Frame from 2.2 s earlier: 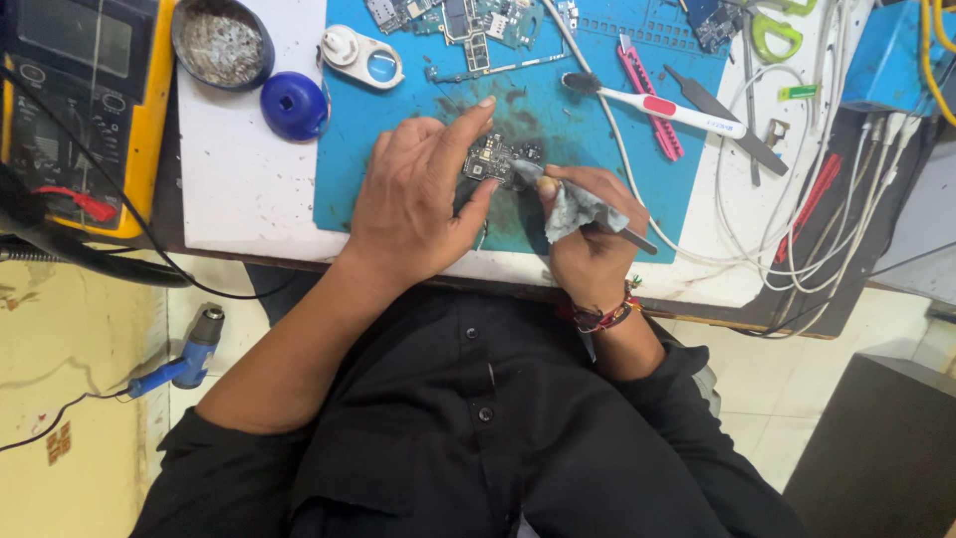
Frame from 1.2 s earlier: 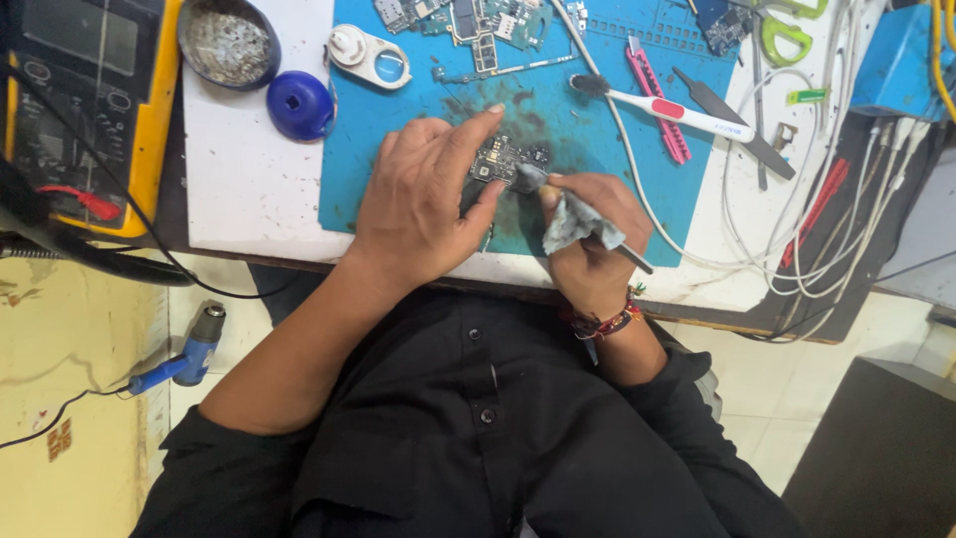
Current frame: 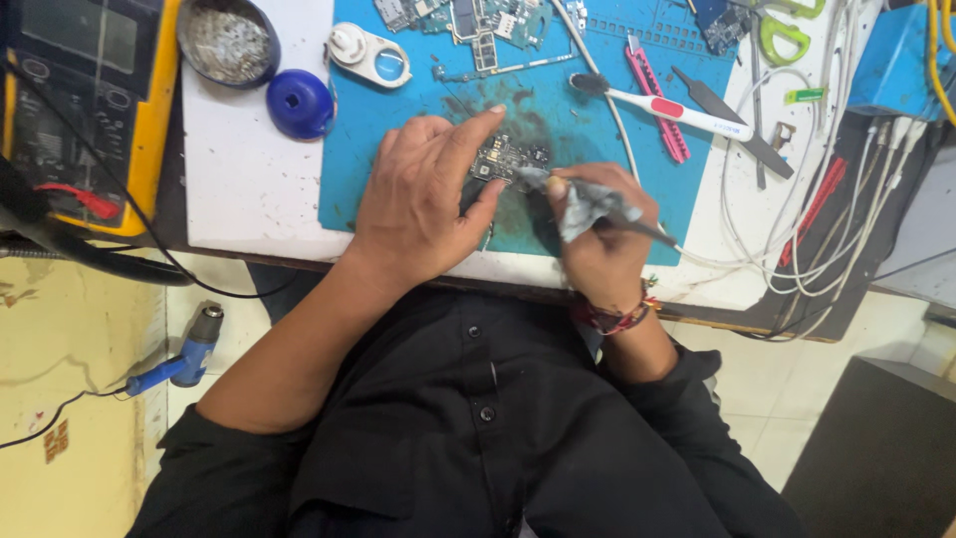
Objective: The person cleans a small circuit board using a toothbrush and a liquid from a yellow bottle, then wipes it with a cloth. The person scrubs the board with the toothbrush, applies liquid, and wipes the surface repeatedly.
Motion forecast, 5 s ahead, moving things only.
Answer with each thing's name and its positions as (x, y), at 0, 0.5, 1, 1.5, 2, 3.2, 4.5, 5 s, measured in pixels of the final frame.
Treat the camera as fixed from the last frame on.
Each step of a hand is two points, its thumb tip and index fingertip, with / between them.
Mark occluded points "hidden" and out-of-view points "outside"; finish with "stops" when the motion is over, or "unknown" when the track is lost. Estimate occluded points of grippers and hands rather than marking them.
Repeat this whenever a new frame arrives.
grey cloth wrapped on metal tweezers: (589, 205) (595, 186) (571, 221) (539, 236) stops
left hand: (500, 185)/(499, 104) (499, 185)/(500, 106) (499, 183)/(498, 107) (507, 186)/(491, 125) (506, 187)/(492, 129) stops
right hand: (552, 181)/(557, 172) (563, 169)/(565, 168) (543, 194)/(554, 178) (527, 229)/(532, 183) (534, 226)/(531, 180) (541, 228)/(534, 182) stops

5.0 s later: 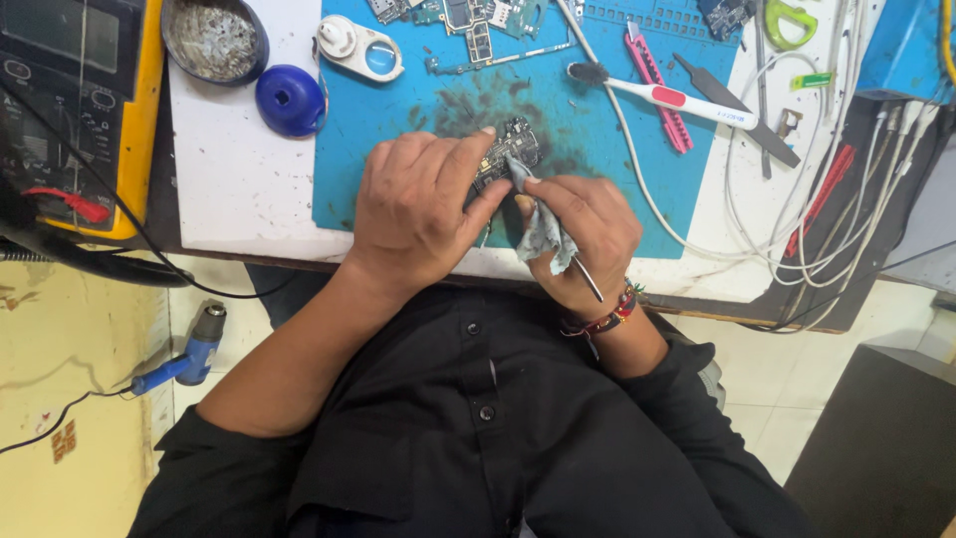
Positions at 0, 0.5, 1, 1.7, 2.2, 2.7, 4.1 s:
right hand: (539, 225)/(535, 183) (543, 219)/(537, 185) (532, 217)/(531, 188) (543, 220)/(538, 185) (537, 222)/(533, 183) (530, 212)/(528, 179) (532, 204)/(535, 178)

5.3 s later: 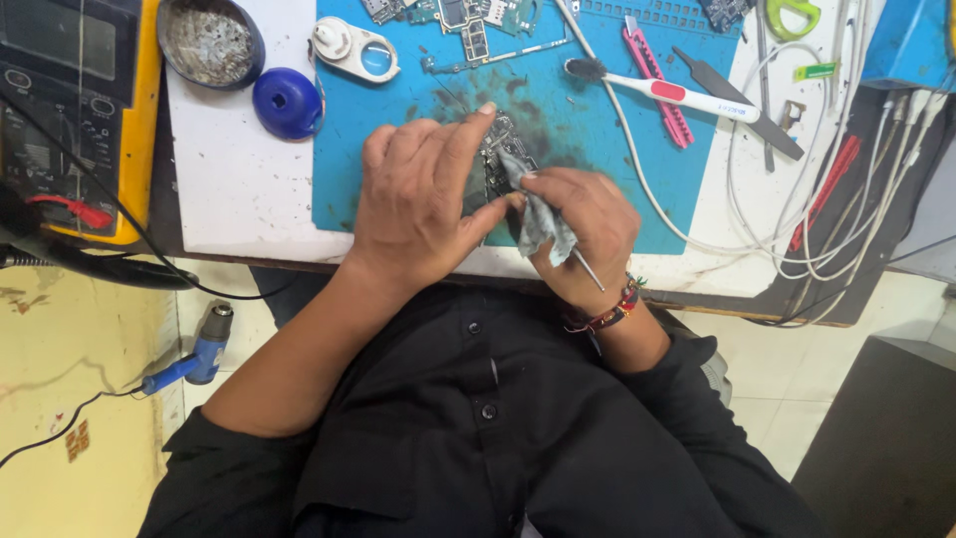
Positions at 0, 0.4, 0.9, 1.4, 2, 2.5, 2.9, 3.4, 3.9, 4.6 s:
grey cloth wrapped on metal tweezers: (542, 220) (536, 225) (539, 218) (539, 215) (539, 218) (558, 212) (564, 197) (558, 206) (559, 210) (548, 213)
right hand: (534, 215)/(531, 176) (525, 210)/(525, 177) (524, 203)/(528, 174) (522, 199)/(530, 174) (530, 216)/(526, 178) (525, 187)/(535, 168) (528, 175)/(539, 163) (527, 178)/(539, 166) (529, 180)/(541, 173) (520, 188)/(531, 171)

